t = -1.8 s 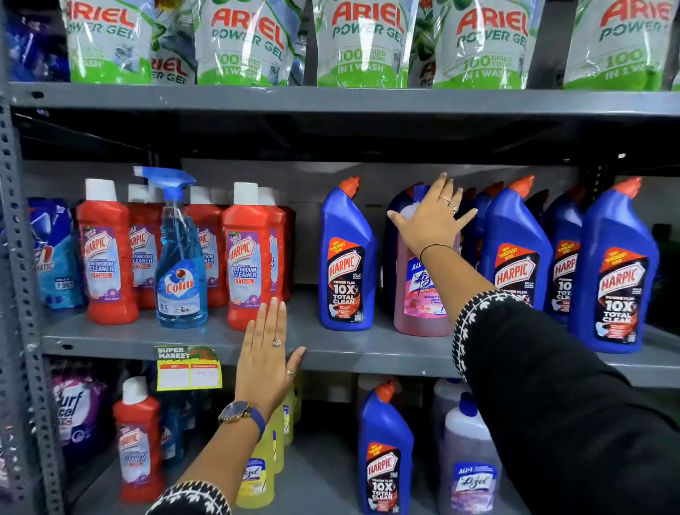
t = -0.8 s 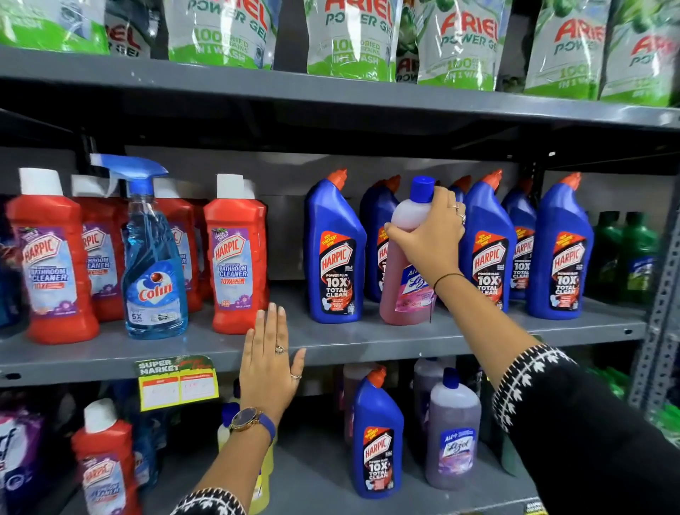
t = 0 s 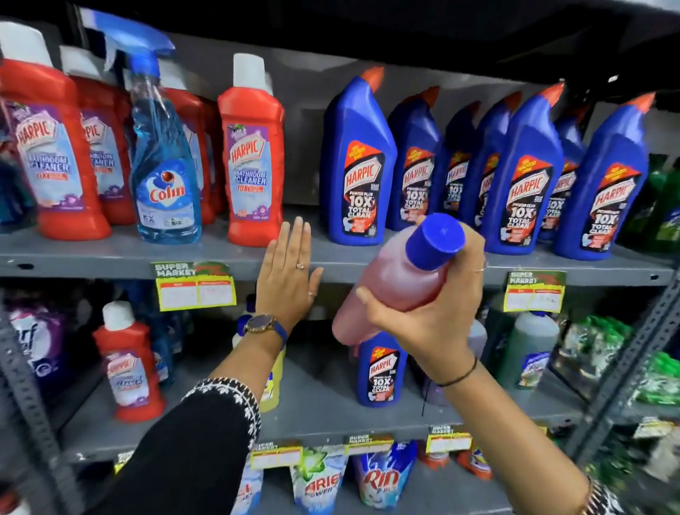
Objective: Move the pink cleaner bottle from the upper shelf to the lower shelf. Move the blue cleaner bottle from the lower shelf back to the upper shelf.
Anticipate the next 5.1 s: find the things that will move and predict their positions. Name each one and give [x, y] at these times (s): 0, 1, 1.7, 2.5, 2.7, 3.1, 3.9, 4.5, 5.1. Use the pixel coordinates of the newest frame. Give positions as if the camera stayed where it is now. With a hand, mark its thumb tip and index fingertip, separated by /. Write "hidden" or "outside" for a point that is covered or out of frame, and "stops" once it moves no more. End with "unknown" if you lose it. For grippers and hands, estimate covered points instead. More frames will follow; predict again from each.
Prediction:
pink Lizol cleaner bottle: [391, 282] [325, 359] stops
blue Harpic cleaner bottle: [381, 366] [381, 366] [381, 366] [384, 354] [392, 353] [418, 327] [464, 157] [440, 174] [443, 168]
right hand: [363, 284]/[423, 233] [310, 347]/[331, 319] [329, 320]/[360, 289] [366, 341]/[391, 331] [373, 340]/[400, 328] [405, 301]/[439, 279] [453, 88]/[488, 87] [419, 126]/[459, 108] [405, 216]/[478, 184]

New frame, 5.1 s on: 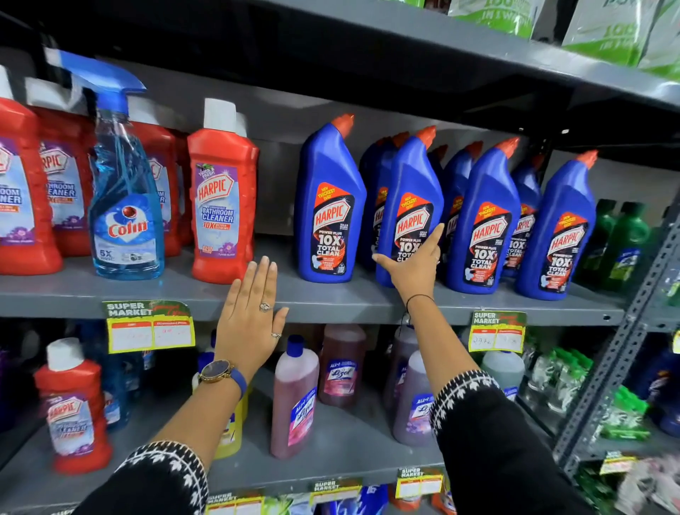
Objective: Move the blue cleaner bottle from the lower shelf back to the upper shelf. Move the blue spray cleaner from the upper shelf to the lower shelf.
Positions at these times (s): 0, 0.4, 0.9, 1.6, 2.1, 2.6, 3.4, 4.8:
pink Lizol cleaner bottle: [294, 398] [294, 398] [294, 398] [294, 395] [340, 387] [340, 388] [349, 390] [349, 390]
blue Colin spray bottle: [124, 186] [124, 186] [124, 186] [124, 186] [124, 186] [124, 186] [124, 186] [143, 178]
left hand: [281, 300]/[268, 262] [282, 301]/[268, 261] [281, 300]/[268, 260] [280, 300]/[268, 262] [278, 298]/[267, 261] [278, 300]/[265, 260] [277, 307]/[261, 265] outside
right hand: [373, 254]/[442, 226] [378, 251]/[441, 234] [306, 367]/[322, 331] [273, 389]/[310, 347] [319, 374]/[359, 350] [320, 378]/[360, 350] [295, 406]/[327, 358] [90, 200]/[154, 178]

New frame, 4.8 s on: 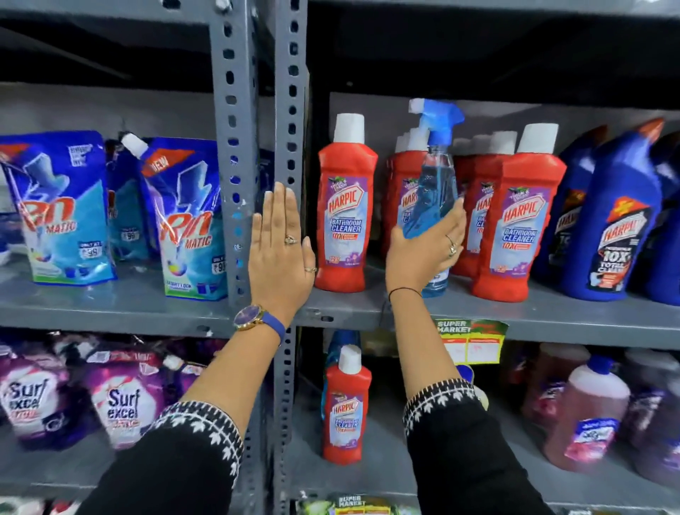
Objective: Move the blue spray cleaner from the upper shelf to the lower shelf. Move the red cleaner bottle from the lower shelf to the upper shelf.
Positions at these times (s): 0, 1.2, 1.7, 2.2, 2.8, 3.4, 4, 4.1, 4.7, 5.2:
blue Colin spray bottle: [431, 202] [390, 273] [375, 421] [400, 416] [401, 413] [412, 418] stops
red Harpic bathroom cleaner bottle: [345, 407] [345, 407] [345, 407] [345, 407] [345, 407] [346, 403] [340, 410] [337, 401] [358, 301] [411, 191]
right hand: [396, 225]/[460, 202] [355, 280]/[372, 247] [353, 425]/[369, 382] [381, 412]/[412, 395] [380, 401]/[420, 396] [332, 425]/[363, 397] [335, 431]/[350, 408] [329, 423]/[347, 400] [348, 326]/[367, 302] [423, 205]/[446, 194]

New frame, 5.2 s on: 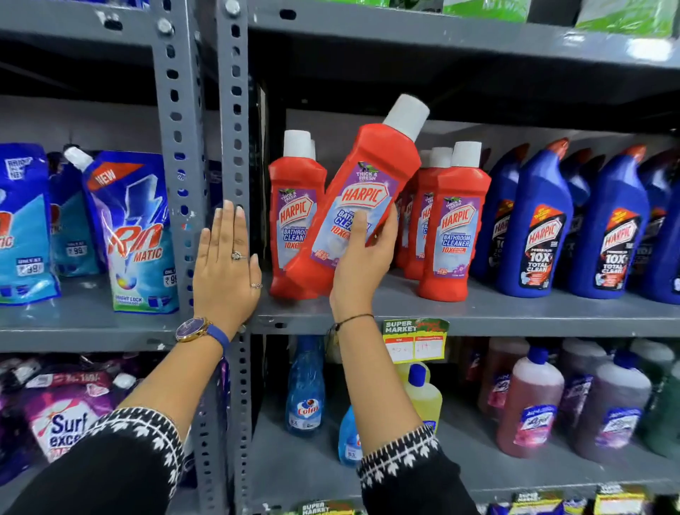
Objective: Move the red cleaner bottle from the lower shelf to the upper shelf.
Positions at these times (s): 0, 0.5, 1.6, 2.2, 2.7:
blue Colin spray bottle: [351, 430] [351, 430] [351, 430] [351, 430] [355, 405]
red Harpic bathroom cleaner bottle: [354, 202] [371, 220] stops
right hand: [364, 215]/[386, 204] [386, 220]/[399, 209] [346, 250]/[405, 237] [297, 387]/[306, 369] [344, 398]/[369, 389]

